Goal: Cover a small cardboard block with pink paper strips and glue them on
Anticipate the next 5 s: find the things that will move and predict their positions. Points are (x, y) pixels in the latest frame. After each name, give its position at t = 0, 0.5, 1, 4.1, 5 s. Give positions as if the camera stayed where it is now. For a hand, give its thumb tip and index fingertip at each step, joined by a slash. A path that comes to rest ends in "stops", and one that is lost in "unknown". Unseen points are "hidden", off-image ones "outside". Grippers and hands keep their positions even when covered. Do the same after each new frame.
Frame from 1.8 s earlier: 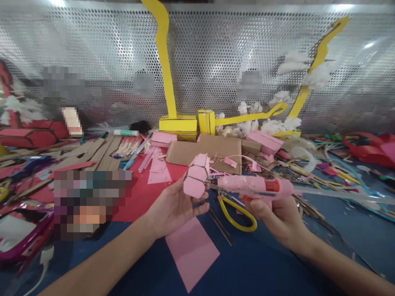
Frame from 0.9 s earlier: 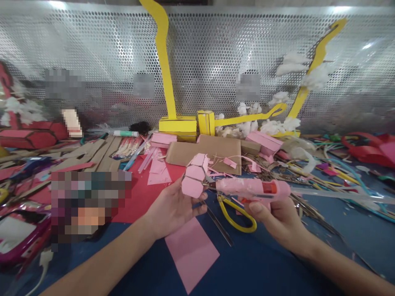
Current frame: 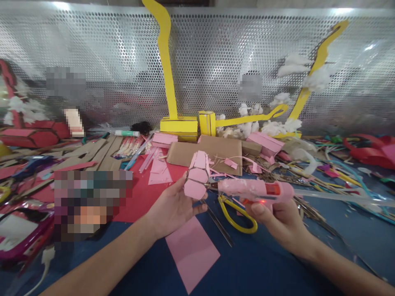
pink paper-covered cardboard block: (197, 176) (198, 175) (198, 174) (194, 172) (183, 173)
pink hot glue gun: (255, 191) (254, 192) hidden (253, 190) (264, 183)
left hand: (193, 178)/(199, 180) (189, 174)/(200, 178) (190, 174)/(200, 178) (189, 173)/(195, 176) (184, 168)/(194, 171)
right hand: (251, 204)/(245, 211) (248, 204)/(240, 205) unknown

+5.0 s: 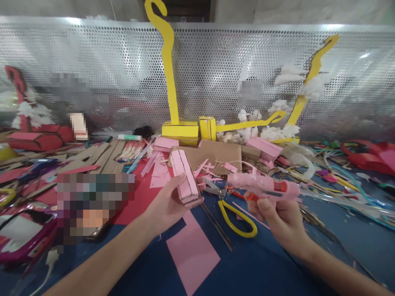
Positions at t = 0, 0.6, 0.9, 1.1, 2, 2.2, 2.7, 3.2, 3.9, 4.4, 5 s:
pink hot glue gun: (262, 187) (260, 193) (257, 196) (255, 197) (255, 196) (256, 195) (256, 195) (256, 194) (255, 194) (261, 192) (256, 196)
left hand: (185, 172)/(195, 175) (181, 171)/(194, 168) (181, 170)/(198, 169) (182, 171)/(199, 170) (181, 172)/(193, 166) (181, 173)/(193, 166) (182, 174)/(195, 169) (182, 173)/(193, 167) (180, 172)/(190, 163) (178, 171)/(188, 159) (180, 172)/(192, 163)
right hand: (257, 198)/(250, 207) (255, 207)/(250, 216) (253, 211)/(247, 220) (251, 212)/(244, 217) (248, 207)/(240, 207) (248, 206)/(241, 208) (249, 206)/(246, 212) (250, 205)/(248, 215) (249, 204)/(250, 216) (252, 203)/(258, 220) (250, 209)/(239, 205)

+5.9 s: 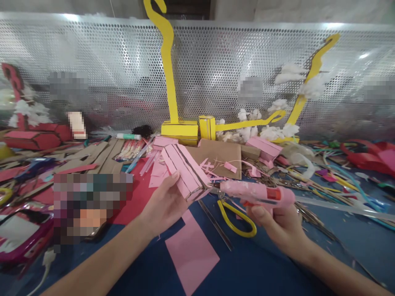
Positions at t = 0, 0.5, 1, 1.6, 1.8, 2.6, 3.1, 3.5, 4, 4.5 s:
pink paper-covered cardboard block: (186, 172) (186, 173) (188, 175) (189, 180) stops
pink hot glue gun: (257, 194) (254, 196) (263, 191) (261, 204) (261, 204) (260, 203) (258, 197) stops
left hand: (179, 172)/(192, 165) (179, 172)/(194, 166) (175, 169)/(195, 165) (176, 171)/(203, 171) (177, 171)/(203, 171) (178, 172)/(198, 174) stops
right hand: (251, 207)/(243, 209) (248, 208)/(243, 214) (256, 206)/(258, 221) (255, 216)/(256, 228) (255, 217)/(255, 227) (254, 215)/(258, 228) (254, 212)/(257, 228) (255, 210)/(257, 226) (255, 210)/(258, 227) (256, 212)/(258, 230)

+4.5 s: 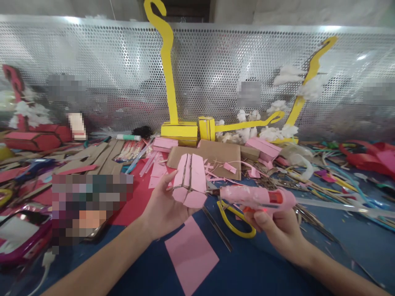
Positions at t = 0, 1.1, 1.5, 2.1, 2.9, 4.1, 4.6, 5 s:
left hand: (178, 172)/(199, 174) (179, 171)/(196, 169) (177, 171)/(195, 169) (178, 172)/(196, 169) (177, 173)/(198, 168) (186, 177)/(195, 172) stops

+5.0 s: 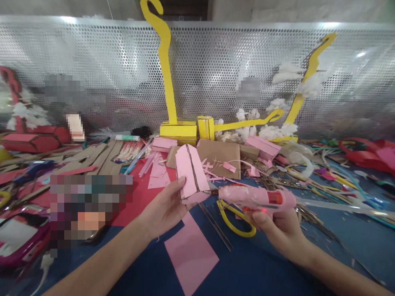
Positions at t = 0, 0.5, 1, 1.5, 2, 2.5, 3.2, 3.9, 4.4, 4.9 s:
pink paper-covered cardboard block: (192, 174) (189, 175) (192, 177) (193, 178) (203, 185) (208, 190) (210, 192) (210, 193) stops
pink hot glue gun: (256, 198) (259, 195) (256, 206) (257, 202) (257, 187) (252, 194) (254, 195) (255, 199) (255, 196) (257, 200)
left hand: (186, 179)/(197, 171) (182, 176)/(190, 168) (185, 180)/(196, 177) (187, 184)/(198, 179) (204, 188)/(208, 186) (211, 192)/(213, 192) (213, 193)/(215, 195) (215, 195)/(218, 194) (217, 198)/(221, 198) (218, 197)/(221, 195)
right hand: (252, 212)/(256, 227) (253, 207)/(258, 226) (250, 220)/(249, 228) (251, 216)/(248, 222) (239, 202)/(238, 198) (236, 206)/(237, 199) (235, 204)/(242, 200) (234, 207)/(240, 200) (236, 205)/(243, 206) (235, 209)/(242, 202)

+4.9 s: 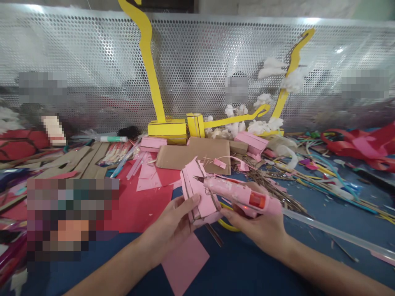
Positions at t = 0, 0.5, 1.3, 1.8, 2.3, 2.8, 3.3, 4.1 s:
pink paper-covered cardboard block: (200, 192) (200, 193) (200, 193) (201, 194) (200, 193) (200, 193) (185, 180) (178, 175)
pink hot glue gun: (243, 195) (241, 196) (241, 194) (240, 196) (238, 196) (236, 197) (253, 190) (243, 195)
left hand: (204, 195)/(208, 193) (203, 195)/(207, 198) (201, 196)/(207, 197) (201, 196)/(206, 197) (202, 195)/(207, 196) (202, 196)/(208, 197) (179, 180)/(183, 174) (176, 177)/(181, 171)
right hand: (222, 206)/(228, 199) (221, 211)/(226, 197) (220, 208)/(225, 197) (222, 207)/(225, 199) (223, 205)/(224, 200) (222, 204)/(222, 200) (237, 200)/(234, 206) (230, 203)/(228, 213)

